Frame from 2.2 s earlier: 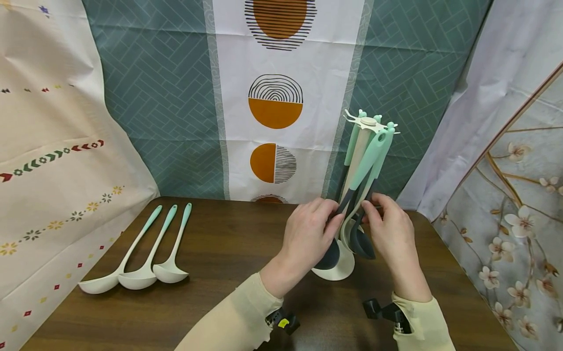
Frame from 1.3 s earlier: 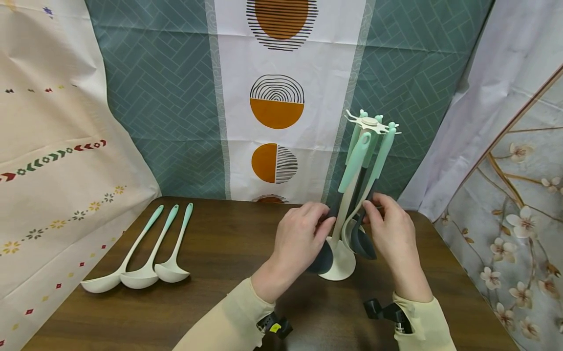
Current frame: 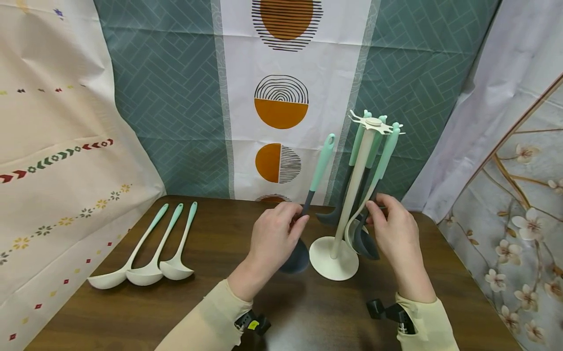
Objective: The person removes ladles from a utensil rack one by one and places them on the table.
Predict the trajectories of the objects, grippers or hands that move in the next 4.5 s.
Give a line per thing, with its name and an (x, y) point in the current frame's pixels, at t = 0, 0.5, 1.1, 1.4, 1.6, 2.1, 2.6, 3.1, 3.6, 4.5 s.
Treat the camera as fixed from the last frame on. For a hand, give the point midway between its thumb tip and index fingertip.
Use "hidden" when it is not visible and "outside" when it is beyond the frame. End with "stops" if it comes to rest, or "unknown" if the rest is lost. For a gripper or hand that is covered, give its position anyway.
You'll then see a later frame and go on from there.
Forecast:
dark gray ladle with mint handle: (310, 200) (295, 200) (275, 203) (270, 203) (267, 203) (256, 205) (242, 207) (231, 213) (225, 218) (217, 226)
left hand: (303, 217) (289, 218) (270, 220) (264, 220) (262, 219) (250, 220) (237, 222) (227, 225) (220, 230) (212, 237)

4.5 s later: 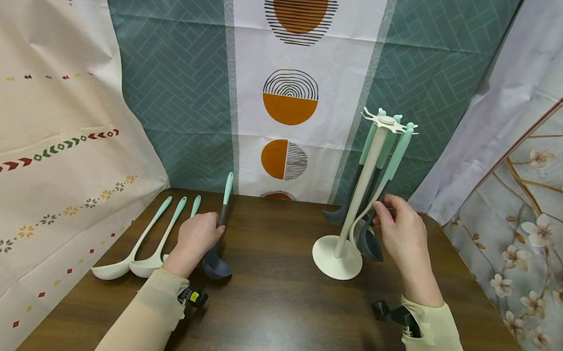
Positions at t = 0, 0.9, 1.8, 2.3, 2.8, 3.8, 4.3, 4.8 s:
dark gray ladle with mint handle: (222, 220) (217, 226) (213, 233) stops
left hand: (216, 231) (212, 237) (208, 241) (208, 243) (206, 229) (252, 210) (274, 207) (286, 210)

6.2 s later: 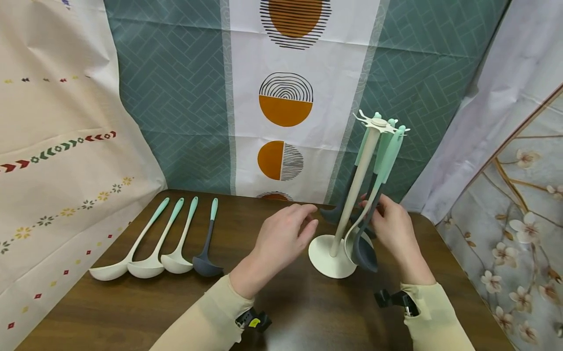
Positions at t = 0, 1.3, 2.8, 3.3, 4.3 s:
dark gray serving spoon with mint handle: (374, 198) (366, 202) (357, 200) (358, 200) (362, 198)
left hand: (313, 217) (341, 222) (348, 216) stops
right hand: (361, 202) (364, 215) (362, 222) stops

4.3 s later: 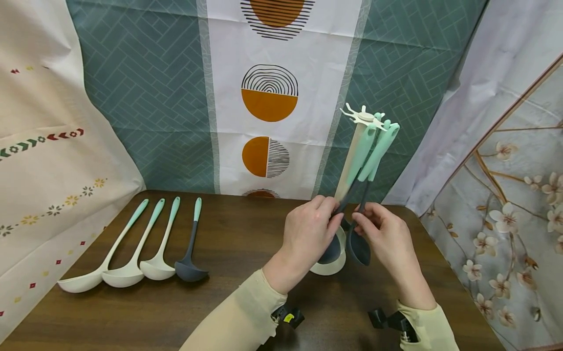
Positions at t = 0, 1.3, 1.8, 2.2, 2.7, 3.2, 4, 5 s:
dark gray serving spoon with mint handle: (350, 194) (353, 192) (346, 190) (335, 190) (317, 186) (296, 186) (279, 189) (258, 199)
left hand: (338, 213) (341, 212) (333, 211) (325, 210) (307, 208) (289, 209) (272, 212) (252, 219)

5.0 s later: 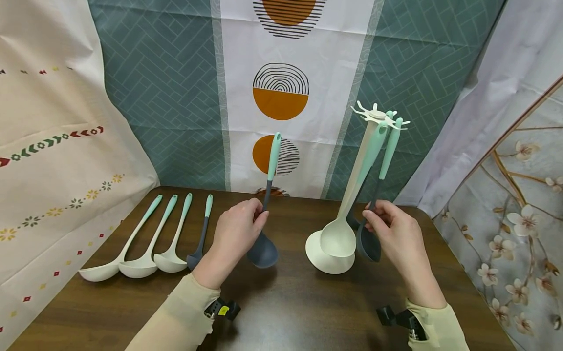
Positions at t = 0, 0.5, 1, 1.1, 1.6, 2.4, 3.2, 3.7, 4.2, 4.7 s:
dark gray serving spoon with mint handle: (267, 196) (262, 206) (257, 216) (255, 218) (247, 226) (236, 229) (229, 234) stops
left hand: (262, 216) (256, 223) (251, 231) (249, 231) (242, 236) (230, 237) (225, 238) (225, 239) (227, 221) (247, 208)
right hand: (363, 215) (363, 215) (363, 215) (363, 215) (363, 215) (363, 215) (364, 215) (363, 215) (362, 209) (366, 189)

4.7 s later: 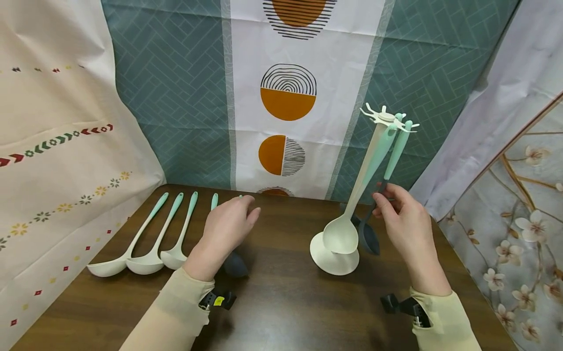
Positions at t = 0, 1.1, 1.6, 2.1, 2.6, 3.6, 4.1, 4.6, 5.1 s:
left hand: (253, 208) (315, 203) (331, 203) (340, 200) (347, 199) (352, 199) (351, 200) stops
right hand: (373, 191) (374, 195) (372, 199) stops

